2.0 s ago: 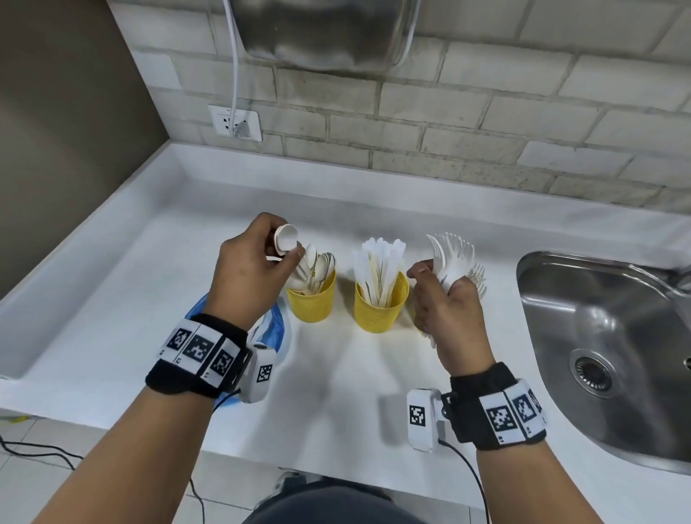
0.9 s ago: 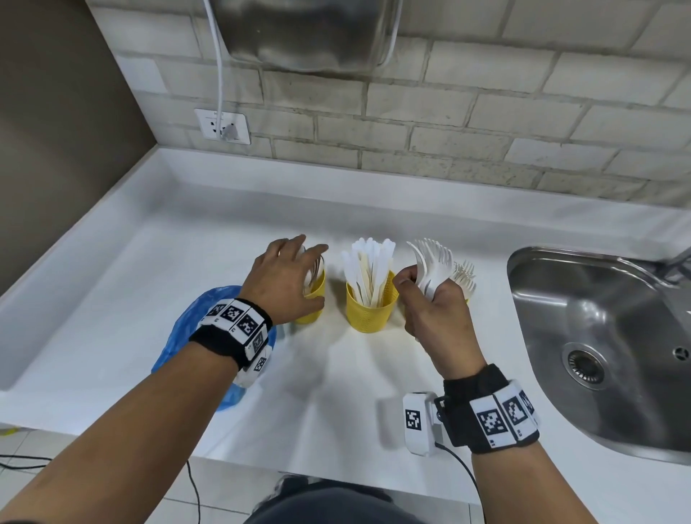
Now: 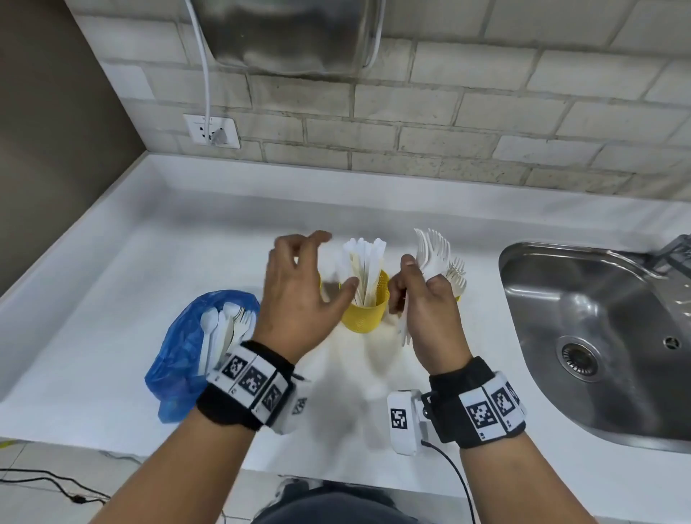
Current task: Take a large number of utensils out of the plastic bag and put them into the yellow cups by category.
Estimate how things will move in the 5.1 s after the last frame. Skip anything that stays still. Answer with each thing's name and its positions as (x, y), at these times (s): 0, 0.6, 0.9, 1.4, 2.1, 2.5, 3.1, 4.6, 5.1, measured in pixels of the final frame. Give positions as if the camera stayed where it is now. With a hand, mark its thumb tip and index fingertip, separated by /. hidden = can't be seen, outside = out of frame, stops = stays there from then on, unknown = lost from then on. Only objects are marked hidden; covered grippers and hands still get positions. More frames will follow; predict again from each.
bunch of white plastic forks: (428, 267) (398, 267) (412, 274) (441, 298) (486, 270) (471, 277) (432, 276) hidden hidden
left hand: (351, 283)/(325, 238) (375, 297)/(384, 310) (391, 292)/(401, 314) (427, 312)/(431, 321) (416, 301)/(424, 297) (426, 308)/(424, 302) (417, 304)/(423, 300) (354, 329)/(353, 309) (212, 368)/(215, 352)
right hand: (404, 255)/(396, 305) (404, 246)/(384, 259) (426, 244)/(421, 256) (453, 261)/(453, 284) (514, 244)/(510, 254) (483, 249)/(482, 254) (439, 288)/(433, 264) (448, 296)/(464, 245) (289, 340)/(280, 333)

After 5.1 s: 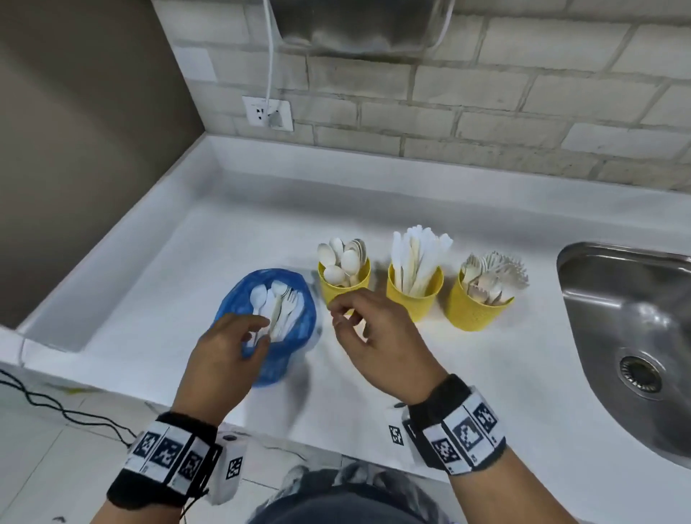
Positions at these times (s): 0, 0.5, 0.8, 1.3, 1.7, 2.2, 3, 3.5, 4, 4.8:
blue plastic bag: (270, 322) (242, 326) (218, 324) (168, 348) stops
bundle of mixed plastic utensils: (274, 311) (274, 311) (274, 311) (273, 324) (275, 325) (276, 326) (272, 322) (281, 317) stops
left hand: (264, 341)/(267, 326) (251, 352)/(229, 368) (264, 359)/(235, 379) (259, 325)/(242, 328) (269, 328)/(255, 338) (271, 333)/(254, 304) (268, 335)/(258, 312) (263, 337)/(270, 334) (263, 331)/(271, 316) (269, 336)/(279, 322)
right hand: (342, 320)/(333, 312) (295, 362)/(279, 356) (276, 355)/(282, 364) (284, 340)/(291, 351) (276, 334)/(279, 351) (269, 333)/(281, 345) (269, 339)/(276, 344) (269, 331)/(273, 319) (274, 328)/(285, 307) (283, 336)/(277, 312)

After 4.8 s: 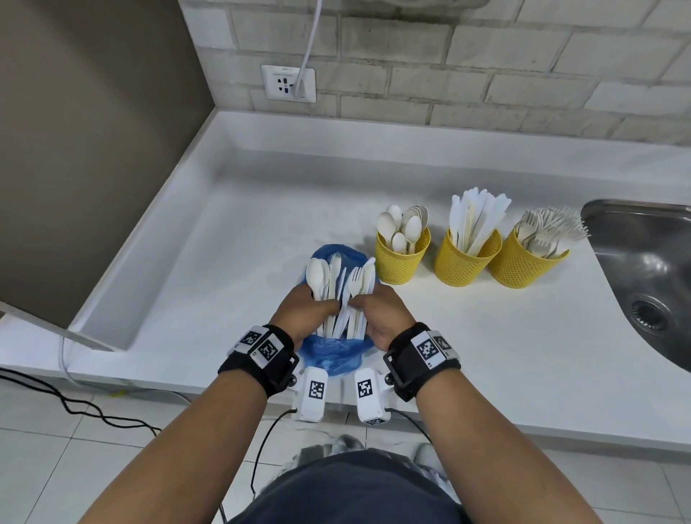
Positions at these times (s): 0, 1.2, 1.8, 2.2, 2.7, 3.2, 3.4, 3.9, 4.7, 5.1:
bundle of mixed plastic utensils: (340, 296) (338, 302) (321, 301) (313, 289) (315, 294) (328, 295) (322, 291) (302, 274) (327, 267) (328, 232)
single cream plastic knife: hidden hidden hidden hidden (361, 308) (369, 299) (372, 289) (378, 281) (349, 263) hidden
left hand: (338, 310)/(344, 296) (365, 318)/(347, 297) (336, 307)/(330, 302) (329, 291)/(321, 279) (332, 300)/(325, 283) (341, 305)/(343, 290) (336, 300)/(337, 286) (319, 266)/(315, 261) (352, 257)/(342, 241) (352, 228)/(340, 214)
right hand: (348, 309)/(336, 286) (354, 305)/(342, 305) (352, 317)/(354, 306) (359, 314)/(367, 286) (360, 286)/(359, 290) (352, 281)/(362, 281) (359, 280)/(366, 280) (371, 285)/(372, 285) (352, 230)/(343, 215) (314, 285)/(325, 238)

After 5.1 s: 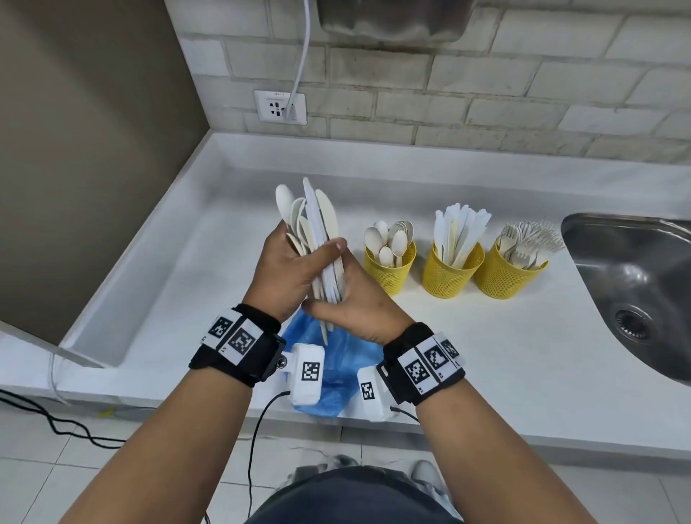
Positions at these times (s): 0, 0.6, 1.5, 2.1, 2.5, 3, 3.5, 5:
bundle of mixed plastic utensils: (315, 246) (345, 241) (452, 232) (522, 250) (530, 262) (547, 261) (556, 261) (551, 257)
bunch of white plastic knives: hidden hidden hidden (560, 222) (613, 225) (619, 234) (602, 234) (633, 205)
left hand: (339, 243)/(327, 229) (379, 269)/(370, 228) (485, 249)/(496, 232) (552, 267)/(554, 248) (556, 282)/(561, 264) (581, 280)/(578, 263) (592, 279)/(591, 260) (588, 277)/(578, 262)
right hand: (302, 297)/(313, 252) (331, 284)/(338, 296) (452, 240)/(430, 227) (561, 213)/(557, 225) (635, 190)/(625, 198) (590, 219)/(593, 227) (596, 213)/(585, 227) (605, 204)/(615, 207)

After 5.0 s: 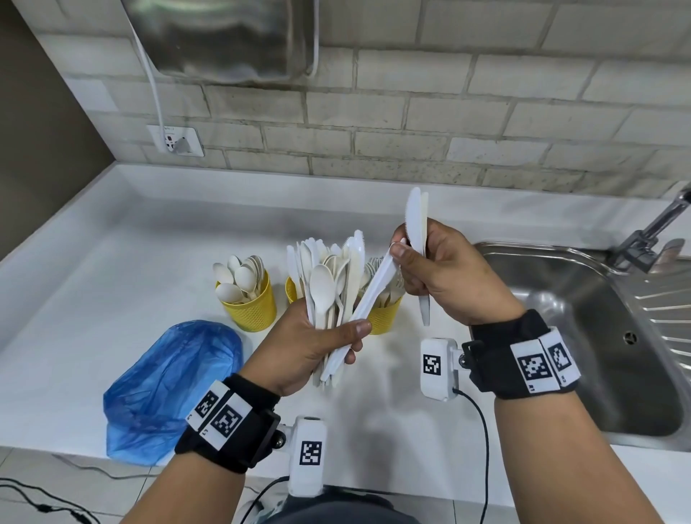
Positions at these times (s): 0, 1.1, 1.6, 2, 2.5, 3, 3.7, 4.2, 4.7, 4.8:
bundle of mixed plastic utensils: (334, 303) (337, 297) (348, 301) (350, 299) (340, 292) (343, 289) (348, 286) (327, 282) (331, 289) (334, 290)
bunch of white plastic knives: (418, 248) (463, 238) (419, 242) (427, 249) (425, 252) (452, 239) (417, 229) (450, 226) (434, 235) (439, 239)
left hand: (366, 324)/(367, 307) (374, 314)/(370, 304) (384, 318)/(380, 307) (382, 312)/(382, 301) (375, 300)/(378, 289) (376, 299)/(375, 291) (380, 299)/(381, 291) (364, 288)/(361, 282) (371, 296)/(372, 285) (373, 301)/(375, 287)
right hand: (396, 246)/(399, 250) (470, 208)/(451, 226) (369, 265)/(388, 257) (382, 254)/(397, 257) (391, 242)/(404, 254) (453, 219)/(447, 220) (387, 238)/(388, 245) (421, 216)/(421, 233) (412, 219)/(400, 241) (427, 217)/(416, 236)

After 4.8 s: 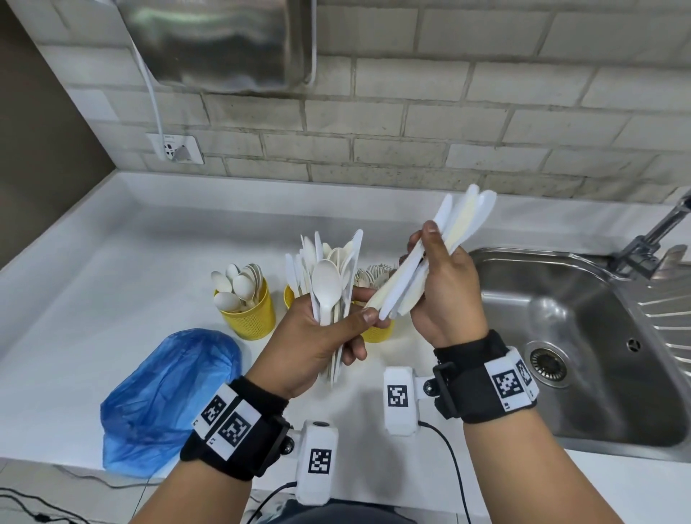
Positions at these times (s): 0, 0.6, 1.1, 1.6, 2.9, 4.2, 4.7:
bundle of mixed plastic utensils: (331, 300) (342, 306) (345, 307) (316, 288) (316, 292) (332, 284) (328, 288)
bunch of white plastic knives: (437, 248) (465, 226) (406, 233) (474, 207) (452, 248) (421, 240) (428, 237)
left hand: (371, 312)/(372, 297) (380, 323)/(388, 309) (377, 326)/(381, 313) (351, 291)/(354, 293) (354, 292)/(354, 293) (321, 294)/(321, 266) (321, 299)/(315, 273)
right hand: (425, 226)/(414, 245) (427, 216)/(423, 232) (382, 250)/(385, 265) (441, 207)/(435, 226) (439, 232)/(425, 247) (365, 259)/(362, 261) (369, 256)/(371, 256)

